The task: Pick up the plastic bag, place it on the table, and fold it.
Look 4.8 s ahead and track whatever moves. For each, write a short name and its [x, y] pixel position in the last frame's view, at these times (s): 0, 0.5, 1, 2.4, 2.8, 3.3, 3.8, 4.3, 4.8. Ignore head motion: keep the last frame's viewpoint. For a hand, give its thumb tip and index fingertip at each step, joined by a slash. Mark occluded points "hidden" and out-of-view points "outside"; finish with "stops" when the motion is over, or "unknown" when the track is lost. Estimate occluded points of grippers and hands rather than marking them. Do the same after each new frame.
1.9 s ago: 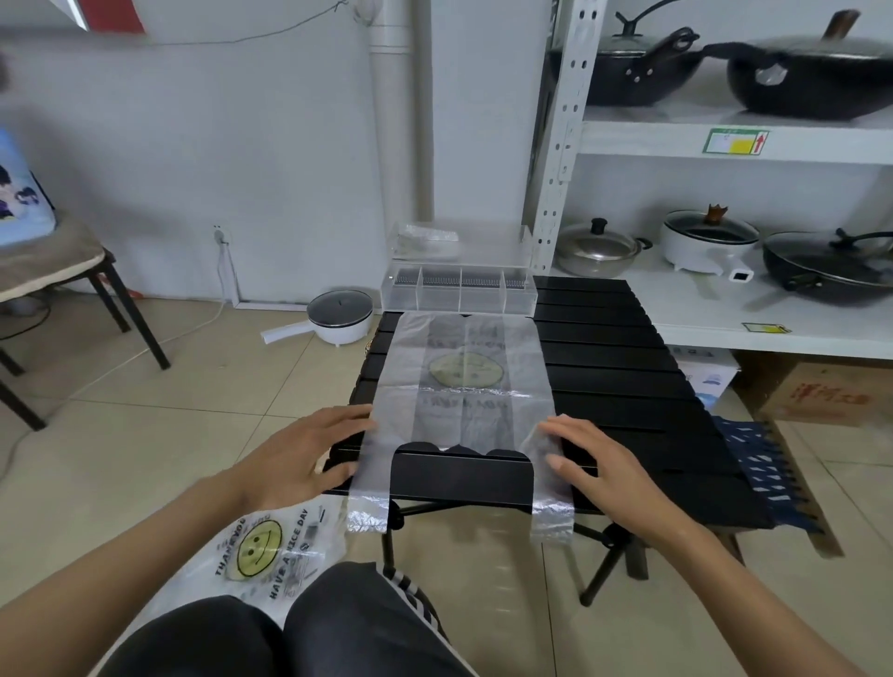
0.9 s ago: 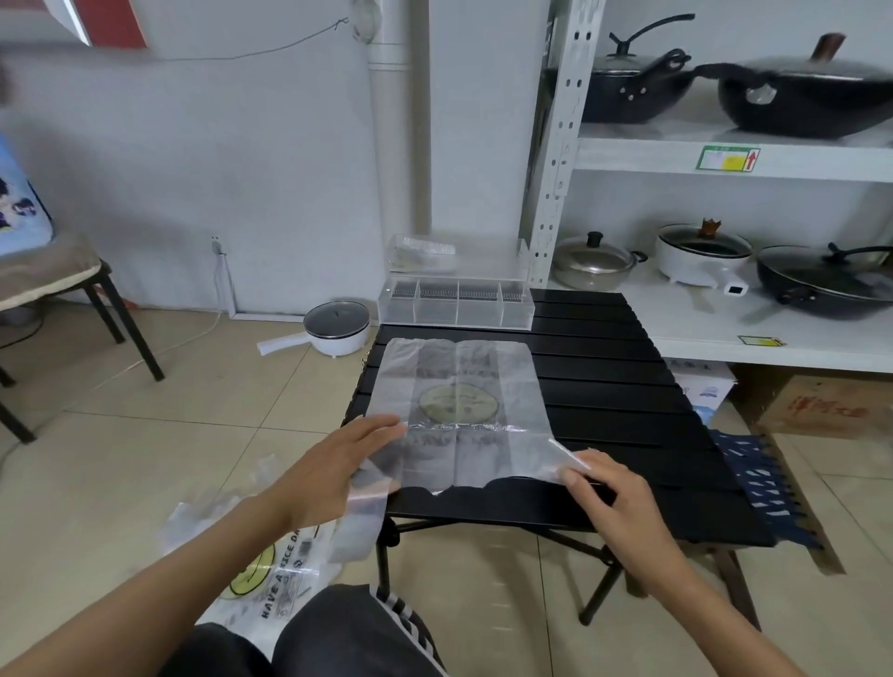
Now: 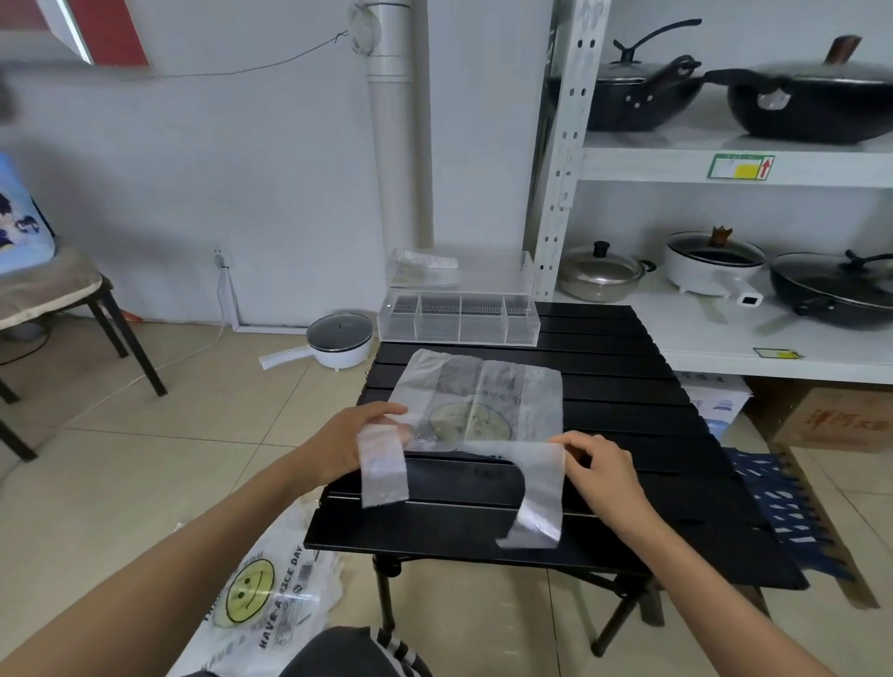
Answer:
translucent smiley-face plastic bag: [472, 419] [472, 419] [471, 413] [480, 409] [473, 408] [475, 407] [486, 397] [481, 434] [483, 442]
left hand: [387, 456]/[402, 422] [379, 480]/[375, 452] [393, 435]/[382, 411] [441, 411]/[441, 384] [459, 454]/[467, 435] [441, 445]/[469, 432] [463, 449]/[466, 429] [407, 459]/[437, 432] [408, 471]/[424, 447]
right hand: [552, 447]/[541, 447] [549, 443]/[550, 443] [548, 442]/[566, 437] [542, 420]/[530, 406] [533, 473]/[515, 470] [528, 463]/[524, 459] [533, 453]/[527, 453] [544, 488]/[532, 443] [536, 485]/[520, 471]

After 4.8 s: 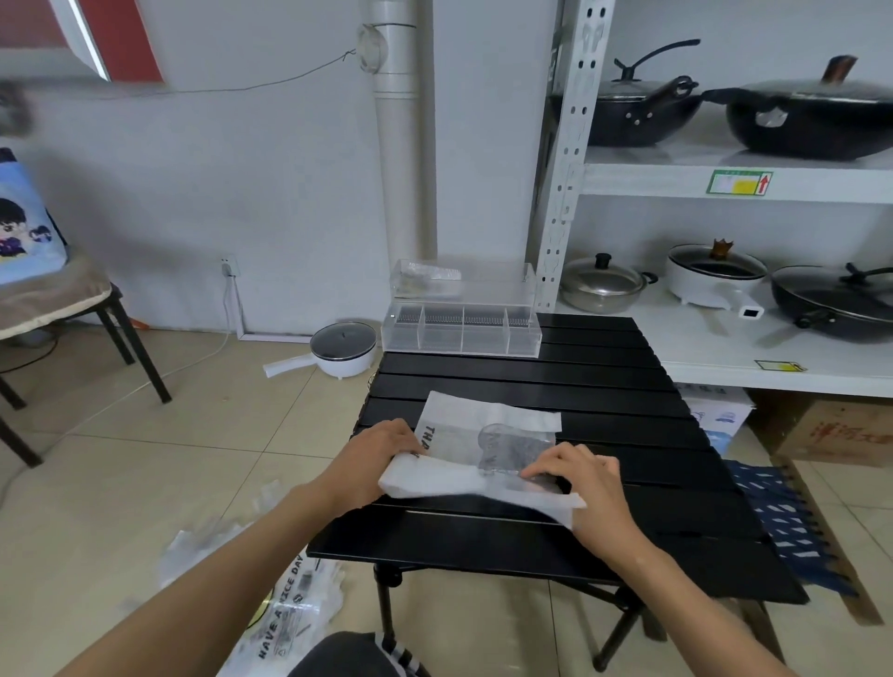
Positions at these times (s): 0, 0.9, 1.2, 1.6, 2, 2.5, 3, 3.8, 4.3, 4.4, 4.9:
translucent smiley-face plastic bag: [484, 452] [487, 432] [485, 432] [490, 435] [492, 435] [482, 423] [466, 433] [466, 420] stops
left hand: [410, 480]/[426, 457] [431, 434]/[434, 402] [442, 447]/[459, 425] [442, 447]/[432, 412] [468, 463]/[492, 442] [480, 449]/[487, 442] [438, 463]/[450, 452] [428, 430]/[420, 401] [417, 422]/[426, 404] [418, 424]/[421, 420] [435, 425]/[447, 417]
right hand: [537, 495]/[521, 481] [526, 459]/[539, 433] [527, 442]/[523, 409] [542, 444]/[554, 420] [545, 443]/[563, 419] [510, 452]/[539, 411] [501, 467]/[500, 446] [505, 422]/[511, 395] [513, 437]/[497, 407] stops

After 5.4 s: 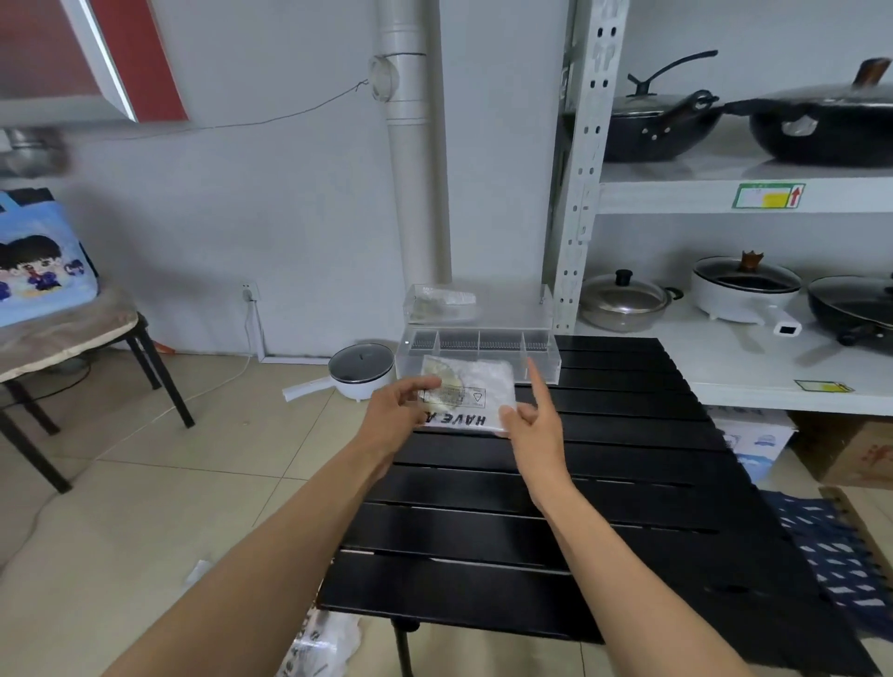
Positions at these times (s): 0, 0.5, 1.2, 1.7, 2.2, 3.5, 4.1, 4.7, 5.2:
translucent smiley-face plastic bag: [467, 395] [443, 293] [448, 292] [453, 292] [454, 296] [429, 302] [417, 309] [403, 318] [403, 318]
left hand: [420, 418]/[439, 385] [409, 311]/[413, 285] [415, 292]/[416, 295] [430, 298]/[431, 302] [430, 296]/[431, 302] [355, 325]/[375, 311] [327, 343]/[343, 326] [214, 461]/[228, 441] [157, 619]/[154, 624]
right hand: [506, 411]/[527, 361] [481, 306]/[471, 284] [481, 296]/[471, 292] [473, 303]/[469, 300] [479, 299]/[477, 301] [416, 294]/[429, 315] [411, 286]/[414, 303] [248, 452]/[249, 452] [222, 581]/[228, 567]

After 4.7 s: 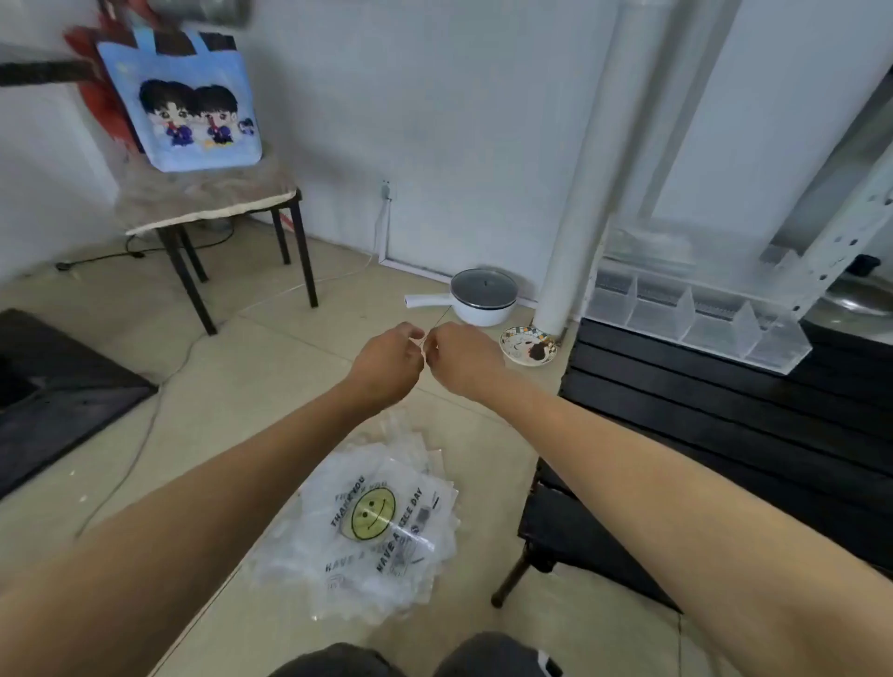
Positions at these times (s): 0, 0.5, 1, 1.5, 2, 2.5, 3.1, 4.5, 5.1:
translucent smiley-face plastic bag: [371, 512] [371, 512] [371, 512] [374, 521] [362, 496] [354, 454] [416, 361] [711, 497] [727, 453]
left hand: [410, 349]/[420, 332] [314, 474]/[307, 476] [320, 521]/[312, 527] [319, 548]/[301, 538] [297, 501]/[298, 504] [292, 454]/[294, 442] [358, 311]/[360, 315] [617, 518]/[628, 502] [596, 485]/[633, 474]
right hand: [438, 349]/[433, 349] [369, 460]/[370, 448] [369, 471]/[372, 472] [367, 487]/[369, 464] [367, 467]/[371, 462] [340, 422]/[381, 430] [463, 353]/[463, 327] [803, 572]/[766, 541] [814, 570]/[807, 522]

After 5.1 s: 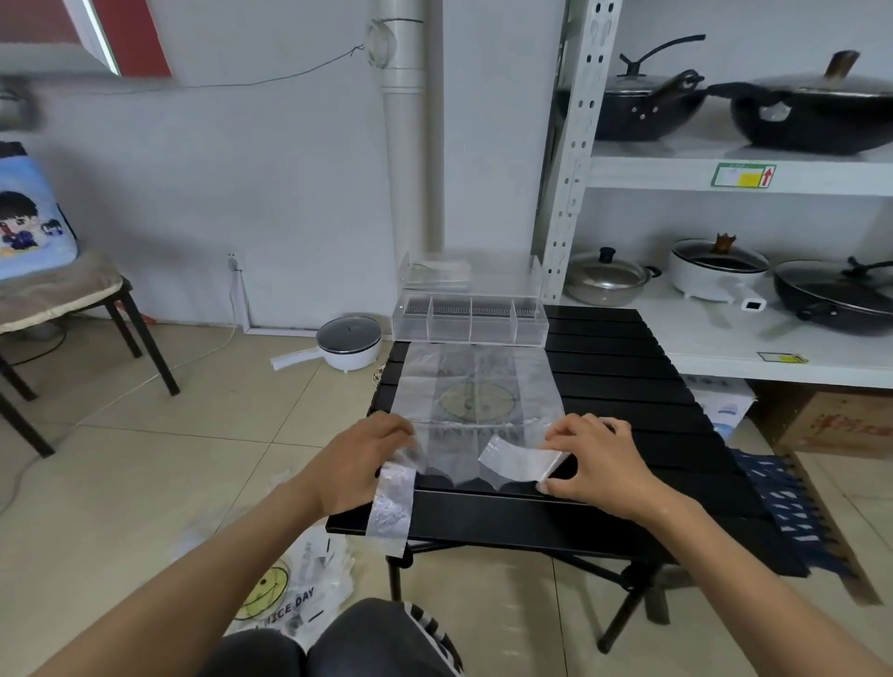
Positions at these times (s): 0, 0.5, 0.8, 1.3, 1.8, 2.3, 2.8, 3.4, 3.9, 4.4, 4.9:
translucent smiley-face plastic bag: [474, 413] [479, 419] [480, 427] [491, 442] [487, 453] [492, 430] [494, 424] [489, 421] [490, 423] [492, 419] [525, 411]
left hand: [387, 467]/[416, 450] [411, 503]/[433, 467] [384, 515]/[424, 454] [399, 539]/[416, 457] [406, 483]/[431, 463] [424, 463]/[418, 462] [417, 458]/[413, 451] [462, 432]/[446, 399] [490, 482]/[501, 462] [479, 471]/[501, 459] [478, 484]/[472, 470]
right hand: [534, 476]/[535, 445] [558, 504]/[544, 503] [578, 555]/[547, 508] [601, 556]/[569, 478] [570, 537]/[558, 478] [562, 453]/[559, 463] [559, 463]/[572, 451] [570, 442]/[558, 414] [529, 467]/[510, 460] [515, 479]/[508, 468] [525, 462]/[517, 466]

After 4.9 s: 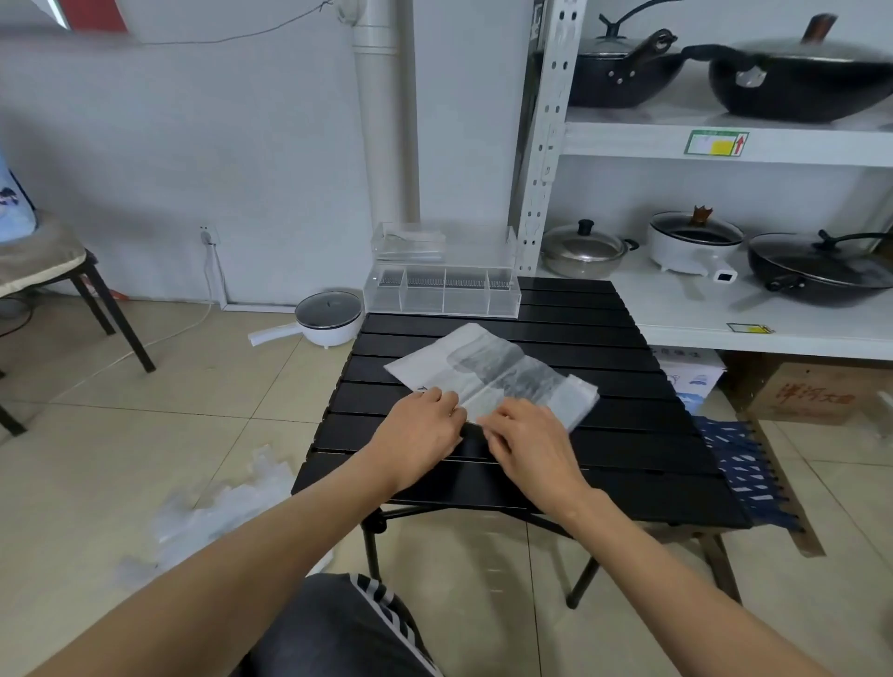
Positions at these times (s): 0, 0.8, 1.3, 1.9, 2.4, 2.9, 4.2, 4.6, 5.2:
translucent smiley-face plastic bag: [491, 380] [453, 424] [445, 387] [444, 389] [448, 390] [449, 383] [435, 382] stops
left hand: [444, 451]/[439, 438] [382, 428]/[393, 421] [387, 404]/[369, 417] [401, 405]/[403, 380] [424, 413]/[454, 400] [435, 410]/[452, 402] [398, 391]/[389, 373] [395, 391]/[396, 389] [396, 387]/[423, 366]
right hand: [490, 430]/[483, 433] [512, 429]/[493, 423] [499, 392]/[514, 416] [482, 394]/[481, 384] [498, 399]/[489, 377] [484, 418]/[486, 392] [466, 386]/[478, 374] [478, 387]/[471, 386] [480, 384]/[470, 371]

